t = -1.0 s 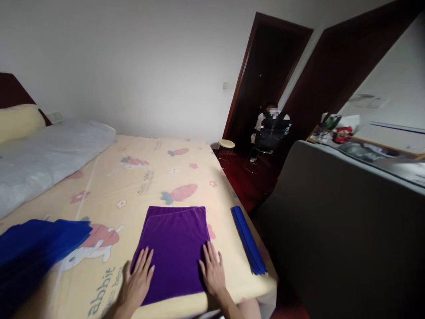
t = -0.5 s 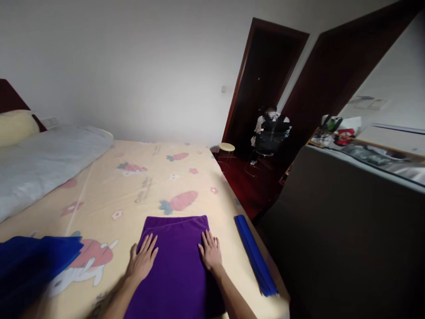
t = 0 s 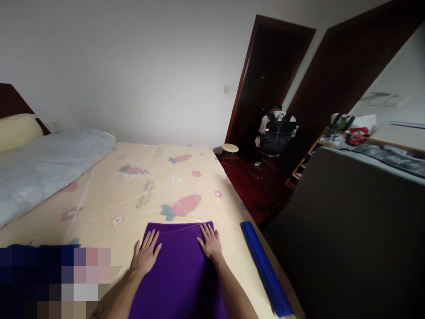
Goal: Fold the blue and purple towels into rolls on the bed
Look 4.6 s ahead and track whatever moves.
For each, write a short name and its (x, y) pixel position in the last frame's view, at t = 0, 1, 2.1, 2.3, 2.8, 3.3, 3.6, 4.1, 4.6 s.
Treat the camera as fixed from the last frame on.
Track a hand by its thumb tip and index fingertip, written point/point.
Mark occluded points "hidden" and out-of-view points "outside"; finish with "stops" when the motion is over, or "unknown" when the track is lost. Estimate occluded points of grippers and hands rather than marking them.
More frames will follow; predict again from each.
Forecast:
purple towel: (178, 269) (178, 269) (176, 280) (176, 276) (176, 271) (178, 270) (176, 270) (176, 268) (176, 272)
left hand: (159, 245)/(159, 232) outside outside outside outside/(124, 316) outside/(142, 316) outside outside outside
right hand: (197, 238)/(200, 226) outside/(219, 318) outside outside (231, 311)/(224, 303) outside/(217, 307) outside outside/(217, 306) outside/(225, 316)

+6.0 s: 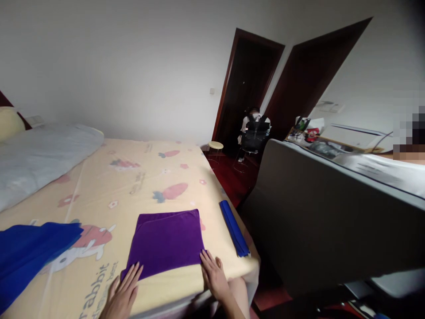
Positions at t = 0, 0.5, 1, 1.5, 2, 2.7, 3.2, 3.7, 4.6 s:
purple towel: (167, 243) (167, 244) (168, 246) (168, 240) (168, 240) (168, 241) (168, 253) stops
left hand: (137, 287)/(145, 267) (128, 284)/(140, 271) (127, 283)/(136, 275) (154, 263)/(161, 248) (158, 268)/(163, 249) (133, 271)/(141, 260) (136, 276)/(143, 262) (142, 278)/(143, 258) (133, 287)/(142, 265)
right hand: (204, 269)/(198, 254) (209, 262)/(199, 255) (206, 263)/(201, 260) (181, 261)/(178, 246) (184, 259)/(183, 242) (205, 253)/(198, 249) (199, 259)/(193, 248) (196, 263)/(194, 247) (208, 265)/(199, 249)

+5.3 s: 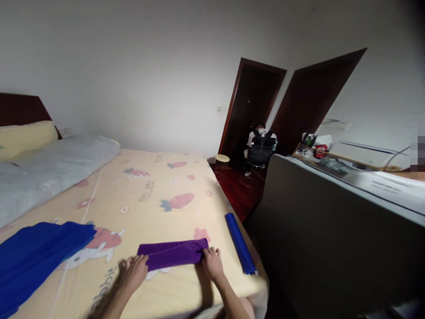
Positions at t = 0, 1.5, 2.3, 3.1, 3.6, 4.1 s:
purple towel: (173, 253) (173, 248) (174, 259) (174, 262) (182, 242) (196, 256)
left hand: (141, 266)/(147, 258) (145, 261)/(153, 252) (155, 271)/(158, 252) (131, 279)/(148, 261) (162, 272)/(163, 265) (177, 283)/(184, 273)
right hand: (208, 258)/(202, 253) (199, 251)/(195, 247) (198, 266)/(195, 247) (207, 264)/(200, 252) (197, 229)/(194, 221) (205, 236)/(207, 232)

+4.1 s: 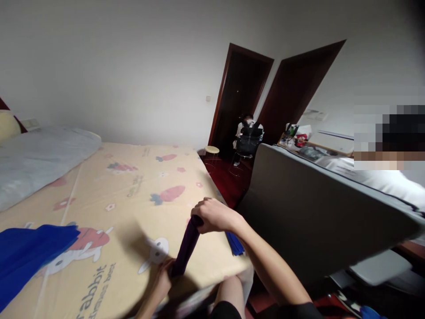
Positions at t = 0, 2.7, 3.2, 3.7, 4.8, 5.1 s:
purple towel: (187, 245) (219, 224) stops
blue towel: (28, 253) hidden (153, 254) (160, 251) (156, 248) (153, 251)
right hand: (196, 227)/(198, 222) (222, 267)/(220, 250) (186, 258)/(188, 248) (177, 253)/(174, 249) (204, 232)/(204, 233) (177, 254)/(175, 241)

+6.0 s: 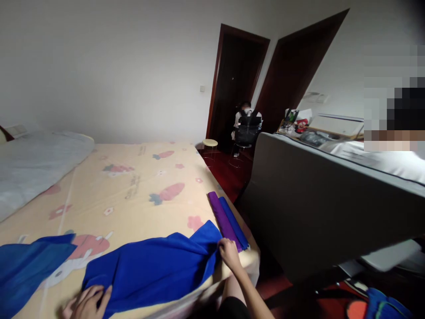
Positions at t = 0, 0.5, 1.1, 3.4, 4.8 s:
blue towel: (154, 270) (156, 266) (153, 242) (153, 259) (153, 259)
left hand: (106, 295)/(109, 292) (118, 250)/(106, 249) (112, 234)/(101, 232) (105, 282)/(94, 270) (155, 235)/(154, 224)
right hand: (222, 247)/(215, 248) (203, 233)/(203, 223) (201, 215)/(205, 208) (210, 252)/(207, 243) (167, 236)/(167, 223)

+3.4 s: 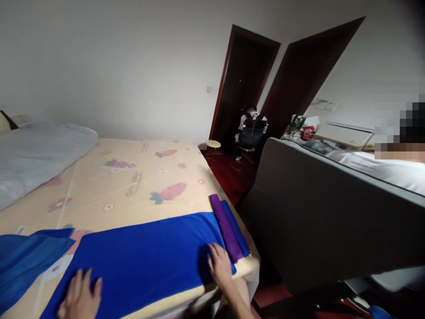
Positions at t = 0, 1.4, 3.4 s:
left hand: (101, 281)/(90, 269) (154, 236)/(153, 224) (118, 288)/(109, 270)
right hand: (210, 257)/(207, 247) (167, 237)/(167, 224) (203, 271)/(203, 256)

